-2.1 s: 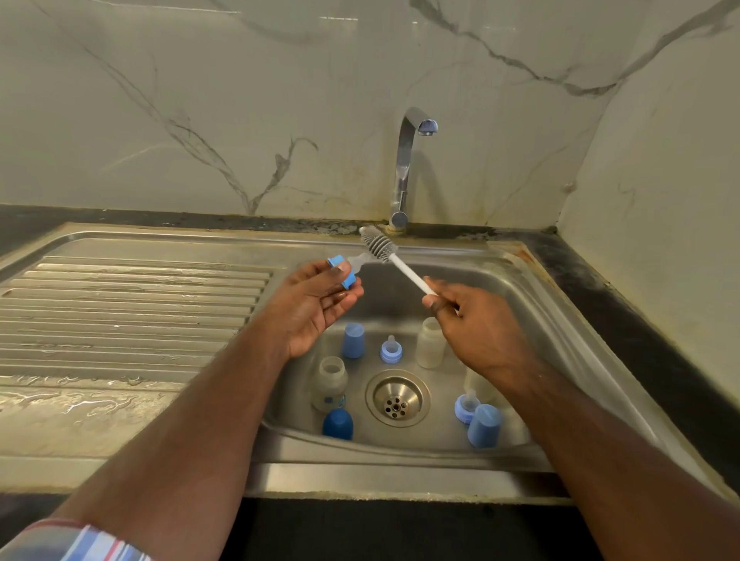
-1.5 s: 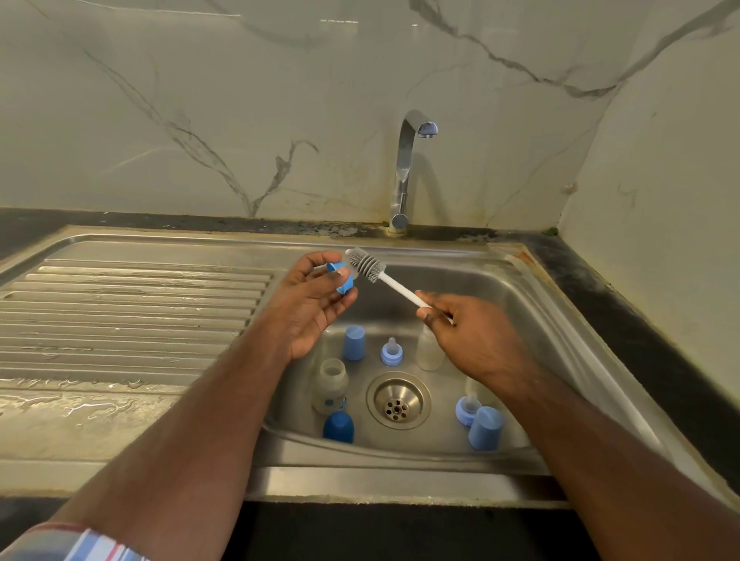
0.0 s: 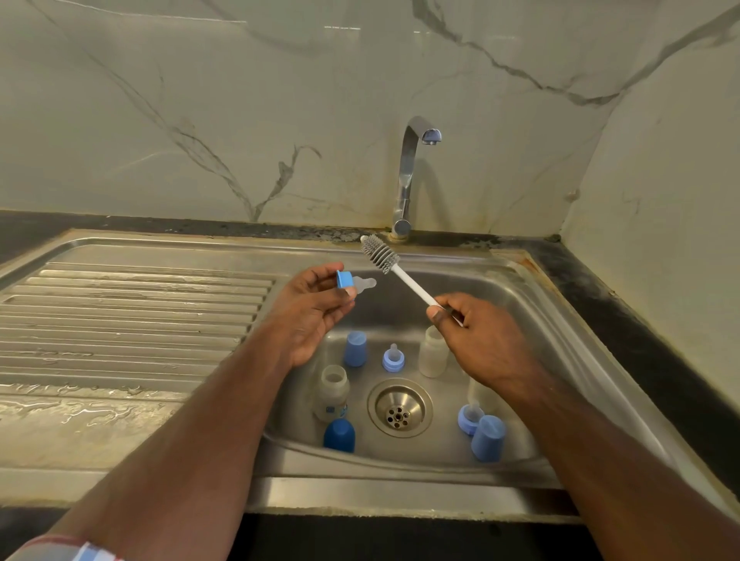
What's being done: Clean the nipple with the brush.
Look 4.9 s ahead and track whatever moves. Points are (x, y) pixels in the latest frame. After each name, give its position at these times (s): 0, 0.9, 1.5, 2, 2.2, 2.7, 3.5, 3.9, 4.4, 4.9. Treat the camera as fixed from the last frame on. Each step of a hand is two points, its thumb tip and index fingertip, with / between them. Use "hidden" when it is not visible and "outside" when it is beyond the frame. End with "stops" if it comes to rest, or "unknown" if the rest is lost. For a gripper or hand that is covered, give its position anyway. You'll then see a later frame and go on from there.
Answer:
white bottle brush with grey bristles: (424, 296) (420, 303) (417, 303) (418, 300) (409, 305) (416, 299) (421, 298) (427, 292) (420, 300) (406, 302)
left hand: (353, 292)/(346, 266) (355, 298)/(360, 270) (351, 288)/(358, 262) (355, 285)/(361, 275) (354, 278)/(362, 279) (362, 285)/(362, 272) (332, 258)/(359, 285) (336, 261)/(355, 275) (346, 289)/(344, 259) (347, 293)/(345, 261)
right hand: (434, 305)/(429, 305) (429, 309)/(422, 283) (427, 312)/(419, 289) (427, 311)/(419, 288) (420, 315)/(409, 289) (426, 308)/(418, 282) (428, 306)/(423, 281) (433, 302)/(429, 276) (427, 309)/(420, 285) (418, 312)/(409, 283)

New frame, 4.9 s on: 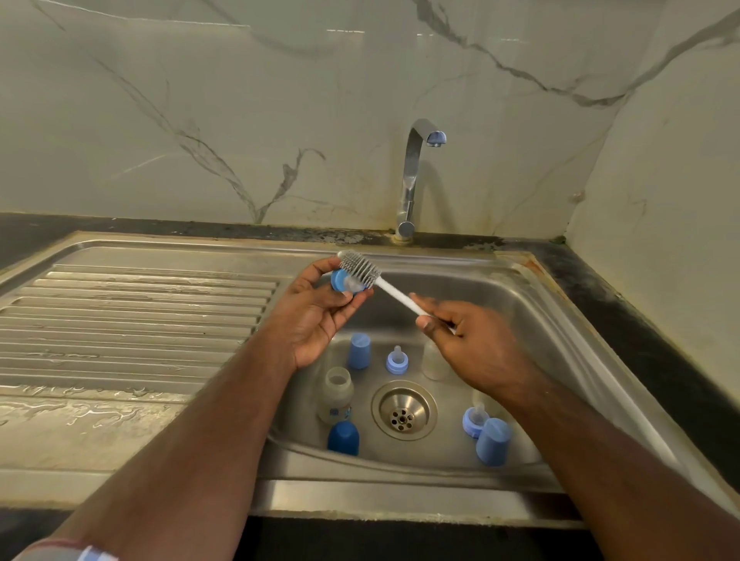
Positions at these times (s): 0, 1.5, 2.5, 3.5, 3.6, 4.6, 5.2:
clear nipple with bright blue ring: (345, 281) (357, 284) (355, 289) (369, 299) stops
left hand: (351, 295)/(350, 263) (360, 298)/(356, 268) (368, 305)/(358, 275) (368, 319)/(364, 278) (365, 317)/(363, 277) (367, 310)/(364, 280) (363, 309)/(363, 278)

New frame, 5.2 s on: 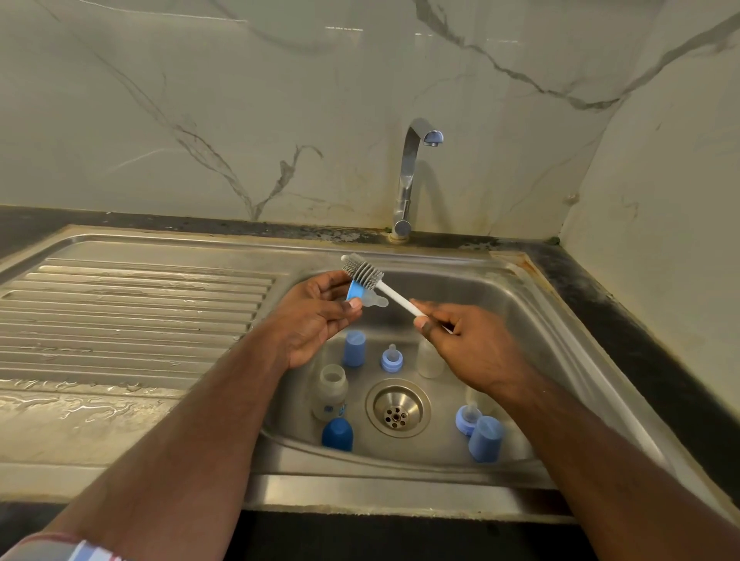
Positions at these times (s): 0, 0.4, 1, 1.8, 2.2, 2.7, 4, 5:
clear nipple with bright blue ring: (361, 295) (362, 292) (358, 284) (354, 276) (348, 274) (348, 281) (359, 287) (357, 281)
left hand: (358, 307)/(360, 276) (357, 303)/(358, 274) (355, 291)/(359, 265) (344, 261)/(356, 275) (340, 260)/(357, 278) (352, 286)/(350, 271) (350, 285)/(352, 267) (350, 284)/(349, 262)
right hand: (422, 314)/(412, 294) (423, 313)/(413, 294) (426, 312)/(418, 292) (426, 304)/(420, 280) (421, 307)/(416, 284) (418, 315)/(409, 294) (424, 307)/(415, 290) (422, 308)/(414, 289)

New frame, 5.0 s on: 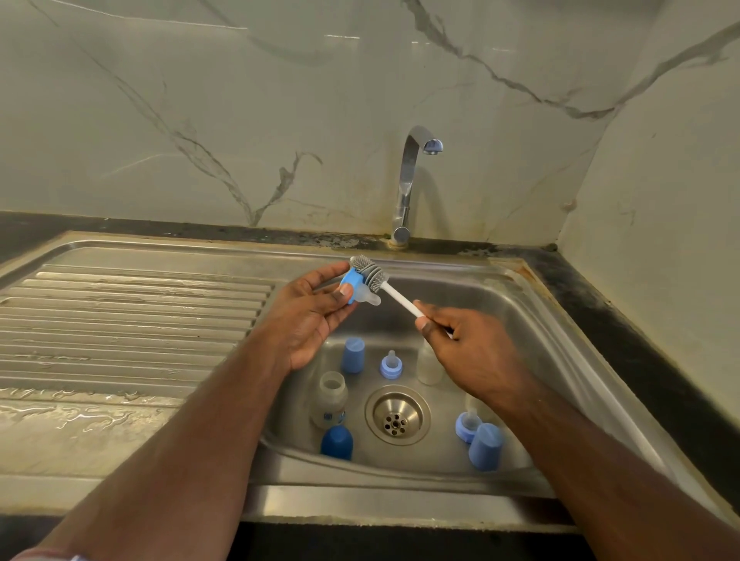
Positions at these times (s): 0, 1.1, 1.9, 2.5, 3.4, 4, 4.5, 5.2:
white bottle brush with grey bristles: (412, 308) (416, 302) (408, 308) (413, 305) (410, 303) (412, 309) (427, 301) (445, 289)
clear nipple with bright blue ring: (357, 288) (361, 284) (353, 293) (356, 280) (349, 284) (370, 299) (368, 294) (362, 301)
left hand: (350, 291)/(349, 268) (359, 292)/(359, 274) (345, 296)/(351, 288) (359, 277)/(359, 276) (355, 273)/(359, 274) (377, 305)/(382, 289) (378, 306)/(376, 275) (370, 318)/(370, 290)
right hand: (422, 315)/(414, 296) (425, 308)/(420, 288) (420, 315)/(411, 299) (423, 311)/(416, 292) (423, 311)/(415, 291) (422, 318)/(415, 298) (435, 308)/(430, 289) (455, 296)/(449, 289)

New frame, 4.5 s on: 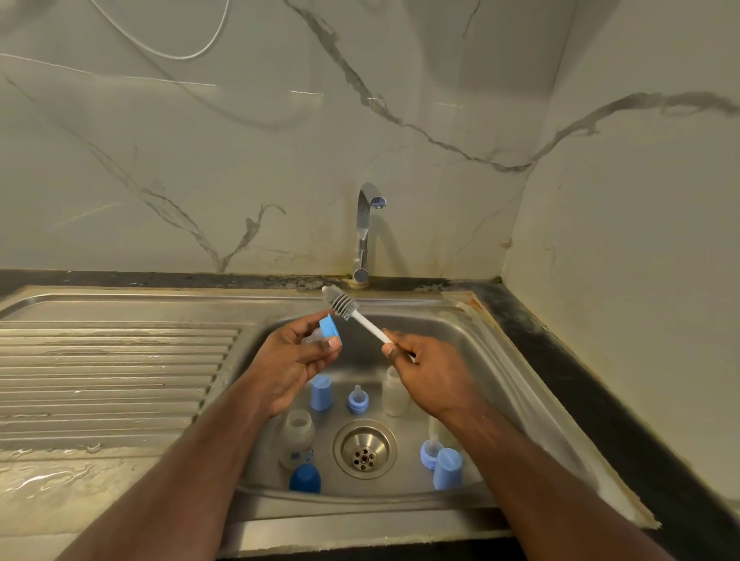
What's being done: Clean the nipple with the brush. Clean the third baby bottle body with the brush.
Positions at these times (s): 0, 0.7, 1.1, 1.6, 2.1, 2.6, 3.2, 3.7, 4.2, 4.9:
white bottle brush with grey bristles: (380, 335) (396, 324) (421, 341) (430, 342) (449, 335) (444, 335) (435, 332) (381, 344) (372, 357) (351, 343)
clear nipple with bright blue ring: (327, 332) (323, 339) (355, 439) (358, 484) stops
frosted baby bottle body: (438, 430) (438, 430) (438, 430) (438, 430) (438, 430) (453, 416) (320, 336) (267, 318) (257, 318) (287, 311)
left hand: (337, 343)/(334, 314) (330, 354)/(330, 328) (346, 458)/(360, 426) (342, 492)/(368, 472) (407, 426)/(414, 402) (451, 421)/(441, 392) (323, 347)/(312, 317) (273, 308)/(266, 299) (273, 311)/(268, 308) (305, 310)/(283, 297)
right hand: (387, 341)/(384, 324) (404, 330)/(401, 323) (422, 350)/(411, 340) (432, 350)/(419, 337) (454, 341)/(448, 331) (446, 342)/(446, 330) (433, 340)/(421, 325) (383, 350)/(374, 315) (380, 359)/(365, 321) (368, 357)/(352, 318)

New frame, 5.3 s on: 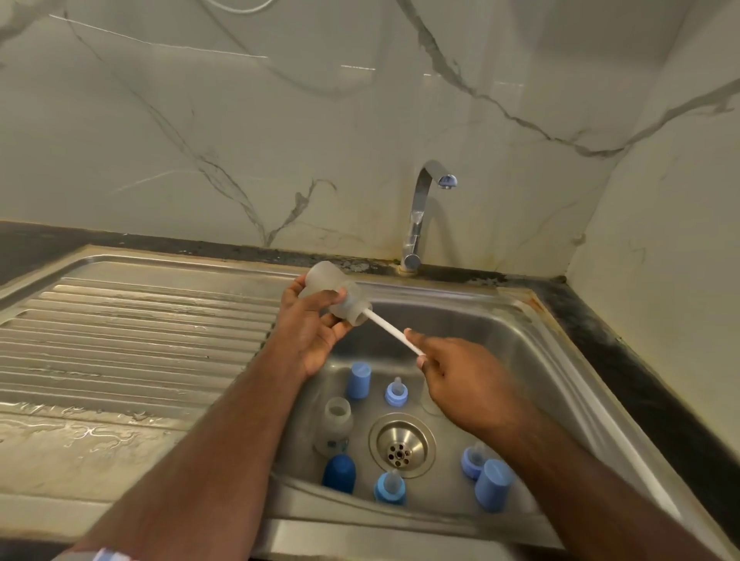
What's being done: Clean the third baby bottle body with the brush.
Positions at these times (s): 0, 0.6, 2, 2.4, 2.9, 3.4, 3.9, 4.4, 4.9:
white bottle brush with grey bristles: (407, 342) (396, 358) (396, 364) (396, 360) (402, 353) (400, 355) (388, 366) (399, 366) (399, 356)
frosted baby bottle body: (336, 291) (337, 292) (336, 293) (337, 292) (339, 290) (333, 289) (313, 286) (309, 288) (329, 290)
left hand: (347, 295)/(324, 274) (347, 296)/(325, 272) (344, 293)/(321, 273) (343, 291)/(324, 275) (346, 289)/(324, 273) (342, 294)/(316, 269) (327, 287)/(297, 266) (318, 286)/(291, 270) (331, 289)/(315, 274)
right hand: (418, 349)/(404, 317) (402, 362)/(389, 331) (402, 376)/(381, 335) (402, 372)/(383, 329) (408, 362)/(391, 316) (404, 368)/(388, 323) (399, 389)/(375, 346) (412, 393)/(387, 345) (415, 388)/(393, 340)

